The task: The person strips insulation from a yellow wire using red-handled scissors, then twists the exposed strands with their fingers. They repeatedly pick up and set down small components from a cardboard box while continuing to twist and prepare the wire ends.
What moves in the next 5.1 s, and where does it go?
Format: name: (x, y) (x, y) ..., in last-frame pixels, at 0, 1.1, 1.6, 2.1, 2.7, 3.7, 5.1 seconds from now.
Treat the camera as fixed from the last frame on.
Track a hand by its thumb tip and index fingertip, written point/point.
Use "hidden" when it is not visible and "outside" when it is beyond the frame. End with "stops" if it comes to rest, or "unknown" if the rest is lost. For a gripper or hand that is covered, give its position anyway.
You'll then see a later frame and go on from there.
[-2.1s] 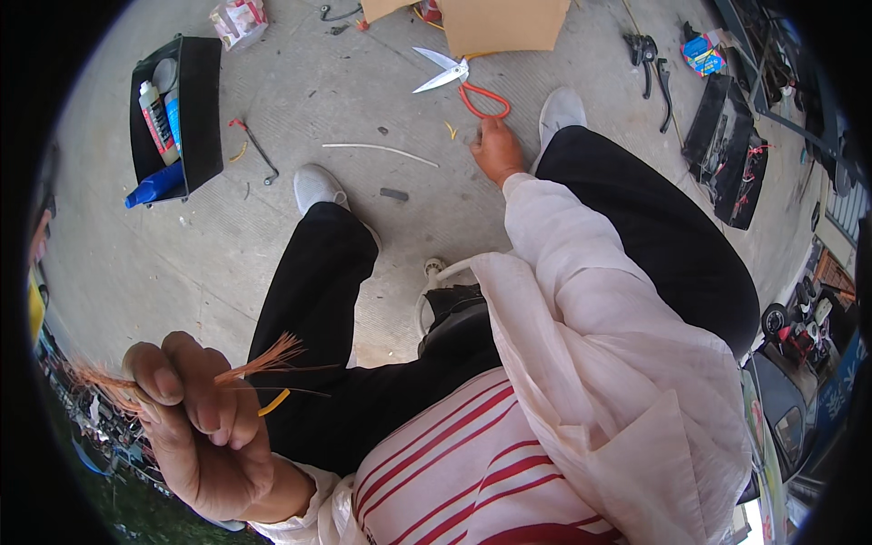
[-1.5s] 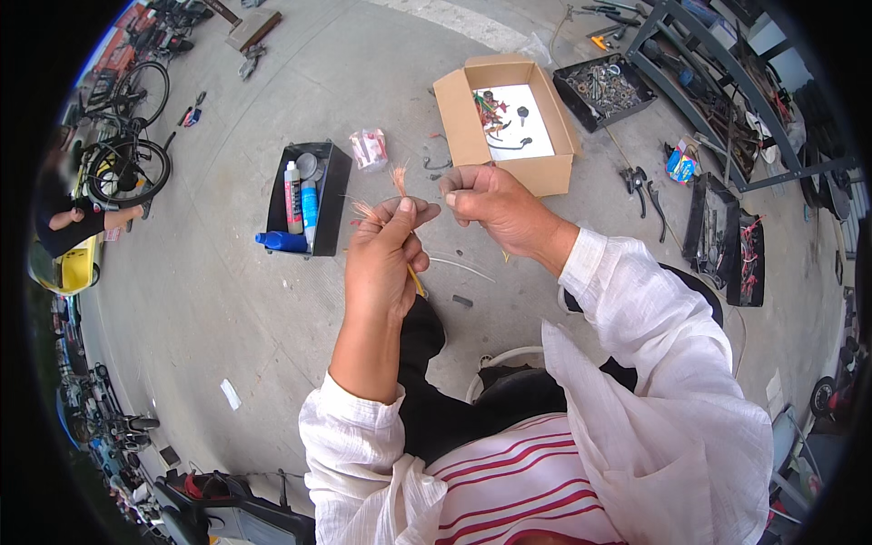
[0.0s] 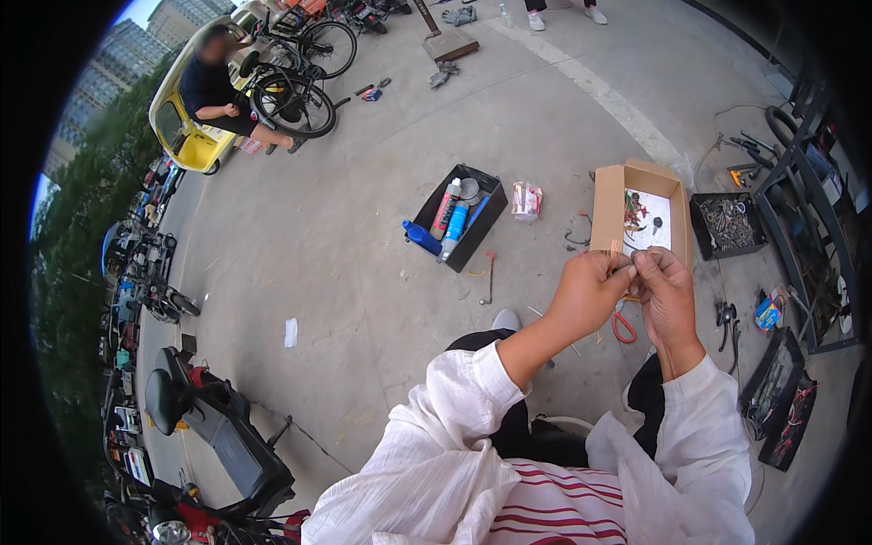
yellow wire with bundle of bare copper strands: (624, 275) (626, 266) (623, 273) (597, 263) (612, 275) (604, 281) (611, 267)
left hand: (630, 270)/(630, 273) (636, 273)/(637, 283) (630, 271)/(628, 284) (613, 274)/(608, 275) (615, 287)/(613, 282) (607, 252)/(616, 260) (618, 270)/(620, 267)
right hand: (641, 254)/(637, 258) (647, 254)/(645, 262) (651, 248)/(651, 256) (610, 264)/(613, 259) (632, 252)/(625, 253) (627, 242)/(620, 241) (623, 266)/(622, 262)

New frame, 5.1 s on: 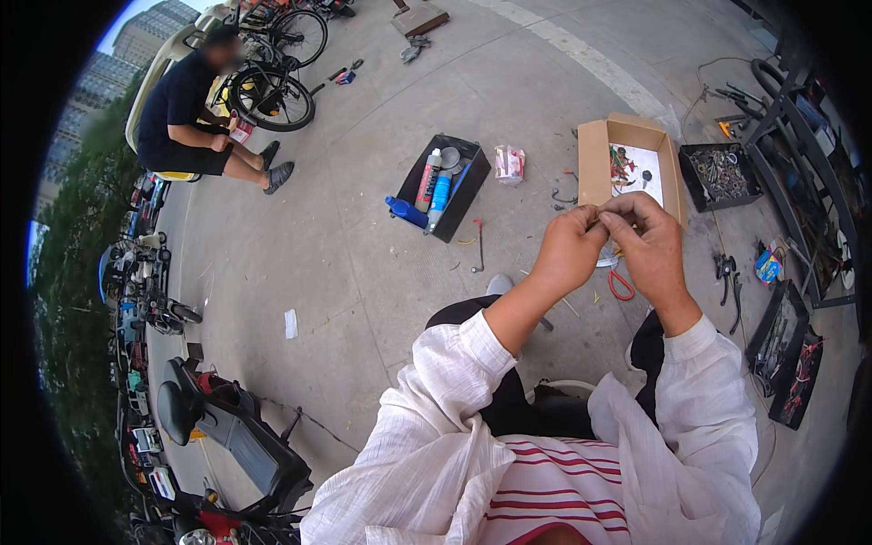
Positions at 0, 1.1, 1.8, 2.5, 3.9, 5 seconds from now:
yellow wire with bundle of bare copper strands: (597, 221) (587, 226) (589, 212) (553, 190) (584, 215) (577, 215)
left hand: (605, 223)/(608, 220) (598, 198)/(608, 209) (590, 210)/(596, 218) (563, 191)/(570, 199) (592, 214)/(591, 209) (587, 217)/(591, 209)
right hand: (609, 218)/(607, 214) (613, 203)/(614, 198) (626, 180)/(615, 180) (728, 160)/(726, 160) (595, 215)/(600, 208) (585, 219)/(590, 211)

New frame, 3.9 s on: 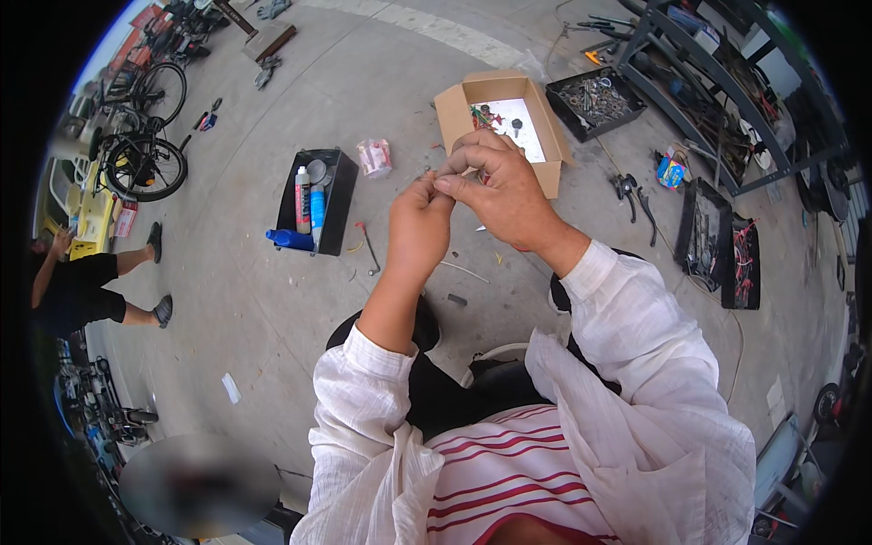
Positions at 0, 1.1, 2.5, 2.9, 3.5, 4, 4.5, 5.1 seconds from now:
yellow wire with bundle of bare copper strands: (439, 188) (430, 191) (400, 183) (425, 184) (433, 189) (408, 186) (438, 187) (430, 184)
left hand: (448, 184)/(448, 178) (444, 188)/(448, 179) (406, 172)/(417, 176) (426, 164)/(438, 172) (441, 180)/(449, 190) (410, 168)/(420, 174) (439, 168)/(452, 173) (445, 185)/(446, 176)
right hand: (446, 185)/(450, 176) (436, 193)/(440, 182) (513, 117)/(518, 112) (453, 166)/(458, 158) (449, 161)/(456, 147) (508, 120)/(511, 113) (452, 159)/(459, 152) (440, 189)/(443, 176)

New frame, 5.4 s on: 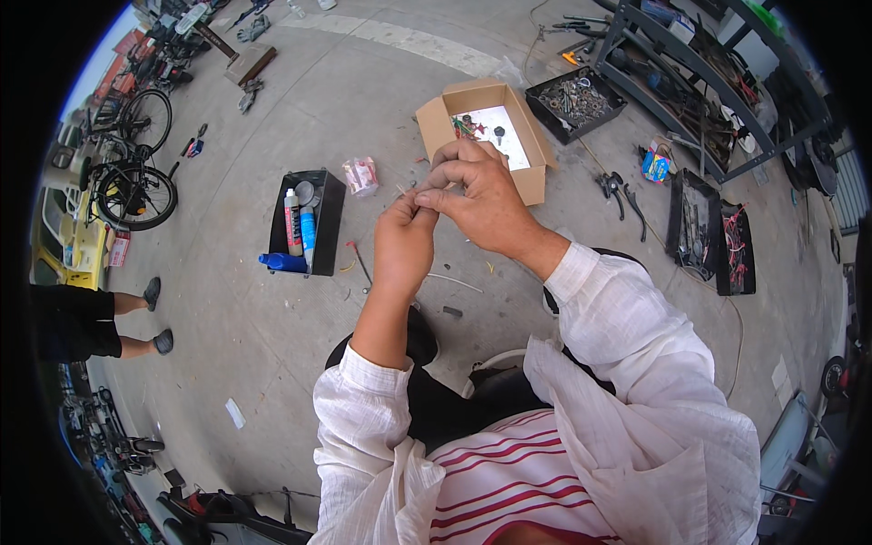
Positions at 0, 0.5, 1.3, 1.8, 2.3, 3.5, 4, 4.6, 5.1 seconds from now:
yellow wire with bundle of bare copper strands: (414, 200) (413, 198) (430, 194) (435, 197) (431, 198) (418, 188) (417, 195) (403, 190) (420, 191)
left hand: (431, 197)/(438, 185) (412, 195)/(422, 203) (427, 187)/(439, 194) (432, 200)/(434, 209) (425, 198)/(434, 207) (415, 190)/(419, 193) (426, 199)/(425, 197) (403, 188)/(410, 195) (418, 181)/(432, 186)
right hand: (423, 200)/(429, 192) (534, 93)/(535, 87) (438, 171)/(444, 162) (433, 174)/(432, 156) (486, 113)/(473, 117) (429, 203)/(431, 194) (427, 196)/(426, 189) (512, 101)/(505, 103) (435, 173)/(440, 172)

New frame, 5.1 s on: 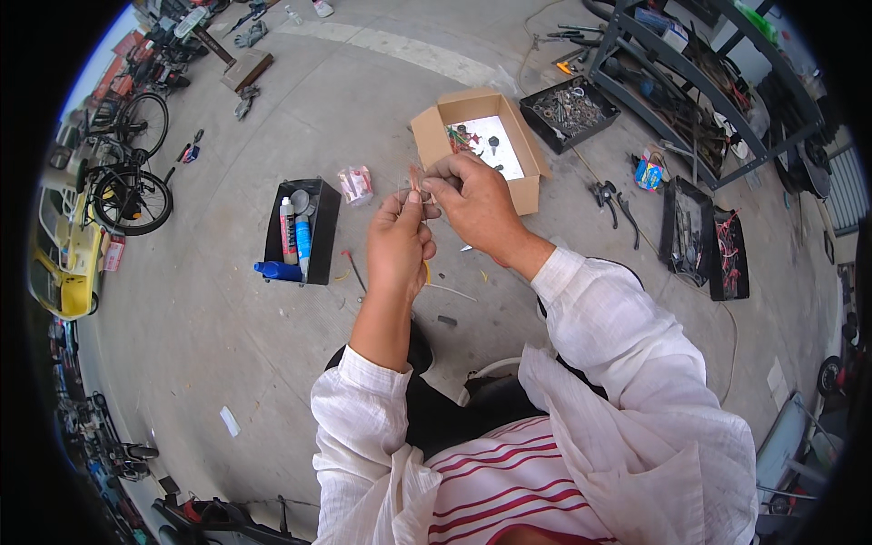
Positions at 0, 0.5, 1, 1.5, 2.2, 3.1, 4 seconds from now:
yellow wire with bundle of bare copper strands: (416, 202) (417, 196) (395, 212) (417, 207) (426, 213) (301, 249) (264, 328)
left hand: (414, 191)/(428, 196) (414, 198)/(419, 203) (392, 193)/(405, 196) (418, 196)/(427, 200) (426, 202)/(435, 211) (269, 232)/(285, 225) (239, 313)/(240, 316)
right hand: (431, 183)/(436, 182) (420, 202)/(429, 198) (466, 152)/(468, 156) (428, 190)/(430, 187) (421, 188)/(428, 199) (397, 242)/(417, 252) (436, 262)/(441, 258)

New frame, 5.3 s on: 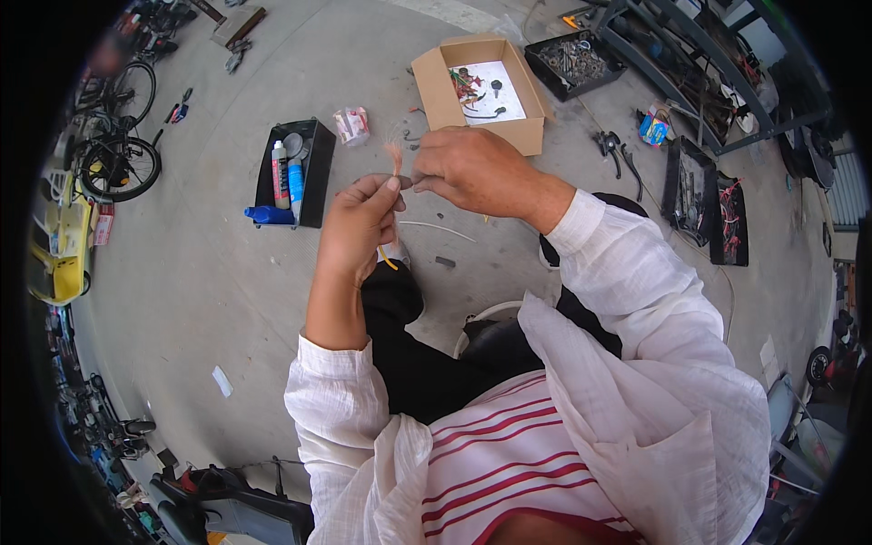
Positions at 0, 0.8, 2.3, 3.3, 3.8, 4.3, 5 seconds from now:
yellow wire with bundle of bare copper strands: (394, 191) (411, 157) (405, 149) (421, 137) (412, 135) (423, 157) (429, 168)
left hand: (393, 180)/(408, 186) (403, 128)/(418, 135) (405, 153)/(411, 167) (424, 137)/(420, 130) (405, 142)/(418, 143) (418, 148)/(430, 149) (424, 142)/(435, 153)
right hand: (428, 184)/(427, 175) (431, 127)/(422, 133) (469, 84)/(458, 71) (427, 123)/(429, 126) (434, 114)/(421, 119) (425, 130)/(423, 140) (431, 133)/(433, 140)

